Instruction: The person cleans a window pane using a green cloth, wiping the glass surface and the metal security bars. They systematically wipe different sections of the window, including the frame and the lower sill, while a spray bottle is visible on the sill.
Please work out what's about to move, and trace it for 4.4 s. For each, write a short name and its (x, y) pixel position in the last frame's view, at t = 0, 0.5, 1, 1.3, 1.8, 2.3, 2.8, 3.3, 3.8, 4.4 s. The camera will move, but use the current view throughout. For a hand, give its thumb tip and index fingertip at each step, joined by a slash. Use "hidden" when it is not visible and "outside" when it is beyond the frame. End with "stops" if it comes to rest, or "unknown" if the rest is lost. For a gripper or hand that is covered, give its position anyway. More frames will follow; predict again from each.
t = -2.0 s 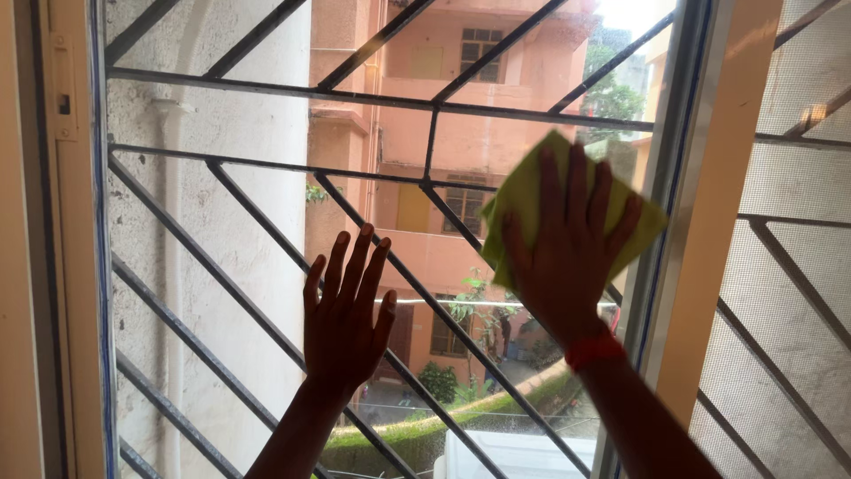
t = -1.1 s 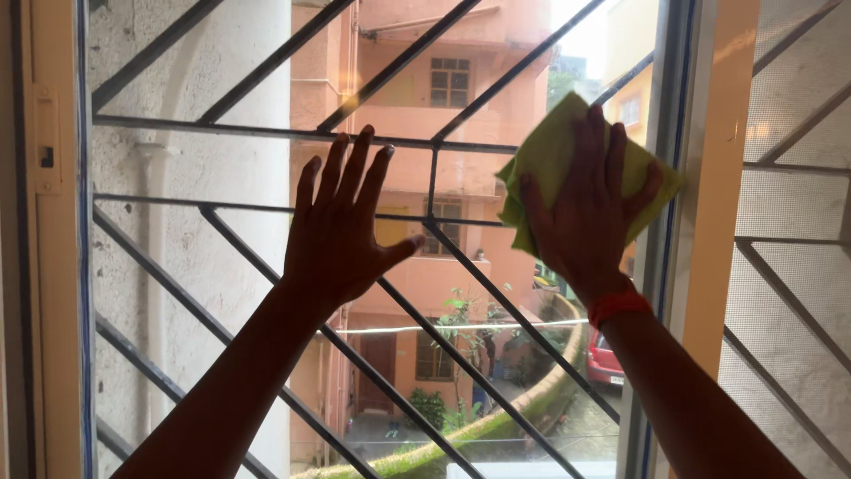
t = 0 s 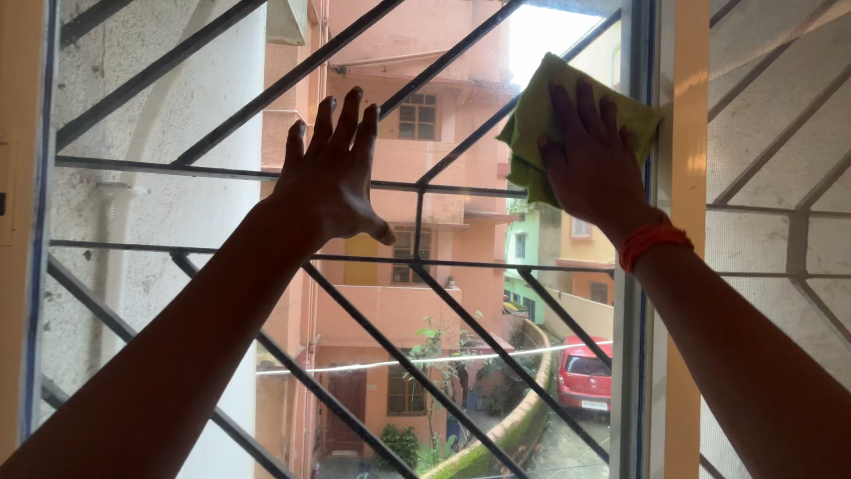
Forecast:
green cloth: (577, 133) (566, 159) (576, 146) (581, 109) (569, 167) (572, 86) (582, 61) (586, 96) outside (458, 173)
left hand: (384, 248)/(369, 107) (376, 244)/(355, 104) (379, 243)/(355, 106) (378, 240)/(356, 105) (378, 242)/(356, 105) (386, 243)/(363, 106) (391, 196)/(343, 74) (394, 198)/(345, 80) (401, 197)/(350, 78) (353, 153)/(346, 77)
right hand: (544, 144)/(558, 86) (518, 182)/(542, 114) (530, 172)/(551, 97) (533, 129)/(555, 55) (523, 188)/(543, 122) (527, 102)/(549, 42) (540, 74)/(560, 17) (544, 118)/(564, 58) (538, 5)/outside (427, 209)/(414, 147)

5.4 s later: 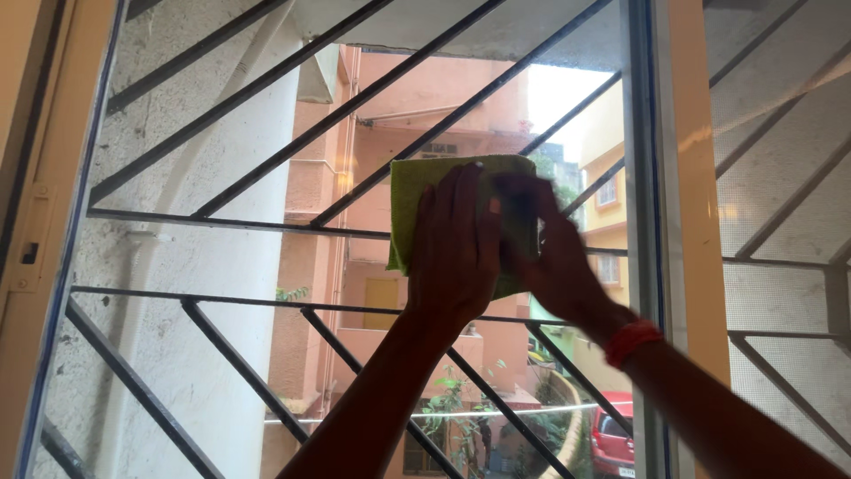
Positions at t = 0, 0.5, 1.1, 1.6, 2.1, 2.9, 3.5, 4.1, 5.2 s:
green cloth: (464, 224) (465, 170) (333, 157) (221, 166) (338, 131) (127, 100) (94, 261) (213, 133) (542, 260)
left hand: (492, 205)/(478, 170) (525, 189)/(502, 128) (391, 173)/(357, 112) (293, 162)/(241, 106) (387, 144)/(375, 85) (180, 111)/(165, 50) (159, 273)/(144, 204) (280, 146)/(248, 83) (616, 306)/(574, 228)
right hand: (496, 239)/(506, 186) (618, 150)/(638, 91) (568, 173)/(588, 115) (432, 177)/(467, 98) (467, 177)/(501, 90) (485, 181)/(518, 94) (489, 185)/(524, 100) (486, 190)/(518, 103) (476, 186)/(476, 150)

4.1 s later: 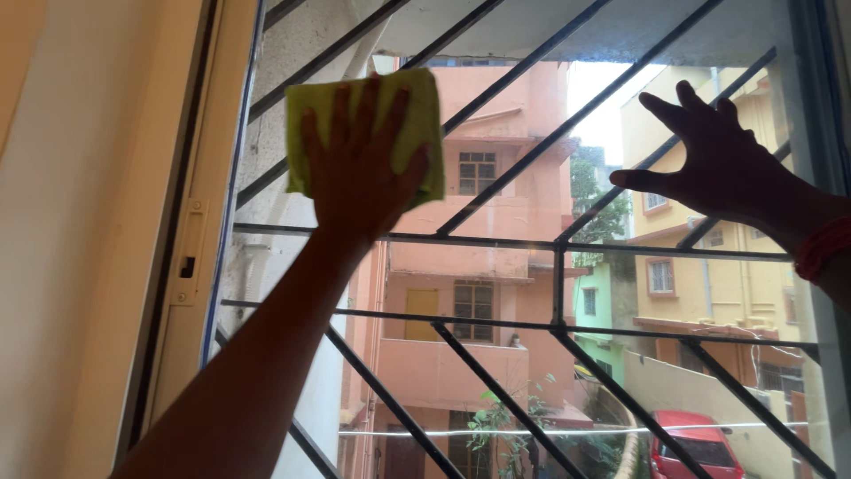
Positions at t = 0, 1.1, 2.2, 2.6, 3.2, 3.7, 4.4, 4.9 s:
green cloth: (364, 138) (686, 258) (471, 243) (366, 245) (242, 251) (255, 281) (638, 275) (723, 287)
left hand: (424, 149)/(398, 89) (783, 306)/(723, 225) (512, 297)/(480, 205) (416, 298)/(390, 208) (306, 305)/(267, 207) (323, 315)/(305, 237) (682, 305)/(667, 238) (670, 266)/(647, 197)
right hand: (620, 187)/(650, 99) (653, 183)/(634, 147) (420, 254)/(411, 199) (307, 257)/(302, 207) (174, 271)/(176, 227) (193, 310)/(183, 272) (637, 295)/(639, 244) (695, 275)/(708, 232)

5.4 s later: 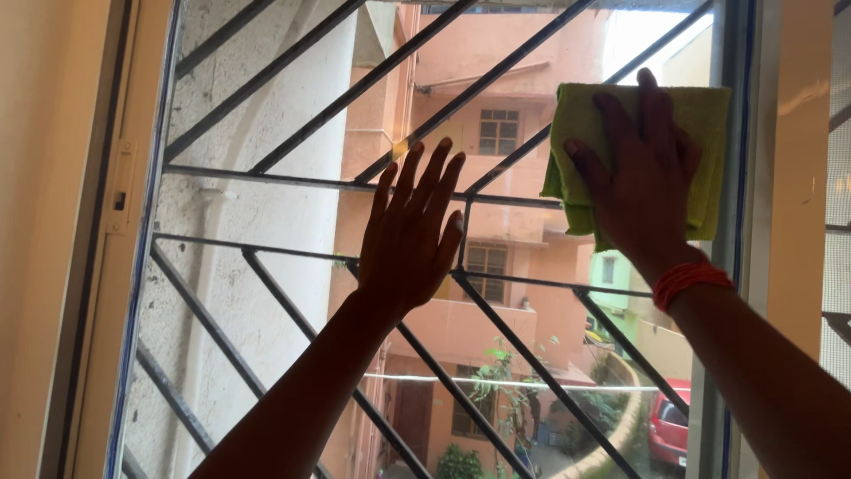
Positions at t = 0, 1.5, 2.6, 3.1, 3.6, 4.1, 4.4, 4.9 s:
green cloth: (638, 162) (813, 434) (747, 273) (744, 325) (758, 144) (765, 280) (796, 385) outside
left hand: (455, 212)/(456, 154) (450, 213)/(450, 155) (463, 215)/(464, 153) (628, 279)/(636, 214) (632, 284)/(643, 216) (635, 290)/(644, 227) (689, 371)/(681, 303) outside
right hand: (572, 151)/(602, 97) (729, 420)/(759, 364) (692, 262)/(716, 203) (691, 315)/(752, 256) (700, 136)/(768, 56) (705, 277)/(775, 209) (721, 379)/(792, 319) outside/(799, 449)

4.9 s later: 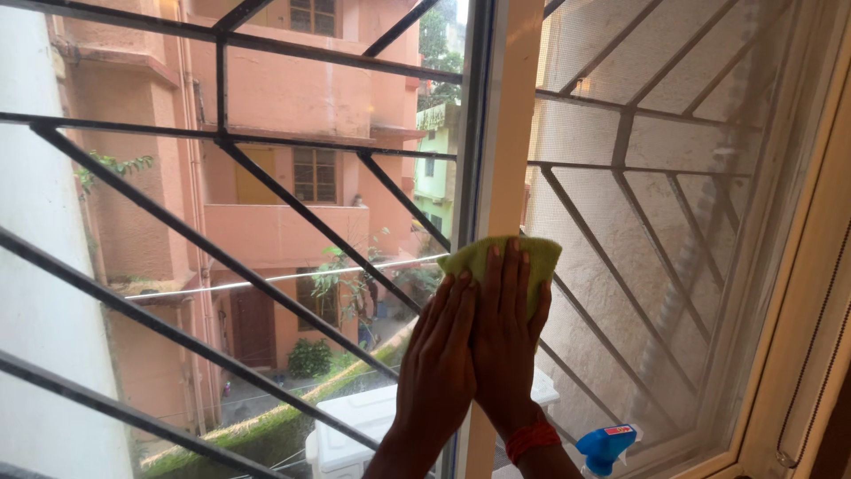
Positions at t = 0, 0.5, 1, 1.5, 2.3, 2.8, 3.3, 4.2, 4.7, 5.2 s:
green cloth: (501, 282) (504, 318) (508, 345) (500, 390) outside outside outside outside outside outside
left hand: (463, 327)/(468, 286) (472, 366)/(471, 324) (504, 409)/(470, 350) (504, 463)/(463, 399) outside outside outside outside outside outside
right hand: (455, 305)/(495, 255) (460, 340)/(498, 293) (459, 360)/(501, 321) (458, 402)/(492, 364) outside outside outside outside outside outside

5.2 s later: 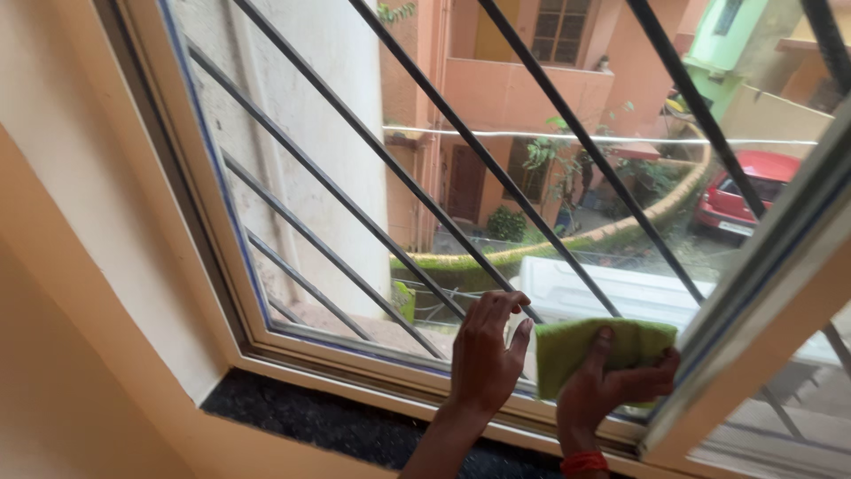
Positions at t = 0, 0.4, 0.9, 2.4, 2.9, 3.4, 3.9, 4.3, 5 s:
green cloth: (605, 359) (626, 291) (624, 230) (476, 260) (383, 192) (409, 79) (305, 104) (293, 170) (334, 257)
left hand: (525, 326)/(522, 306) (382, 204)/(363, 161) (326, 149)/(316, 103) (263, 162)/(256, 118) (260, 171)/(251, 129) (254, 187)/(234, 146) (253, 199)/(217, 148) (236, 199)/(209, 150) (235, 204)/(211, 149)
right hand: (604, 330)/(672, 344) (584, 267)/(643, 252) (559, 224)/(605, 191) (424, 266)/(442, 227) (331, 208)/(328, 165) (344, 92)/(351, 27) (249, 127)/(233, 66) (243, 200)/(222, 155) (295, 298)/(275, 267)

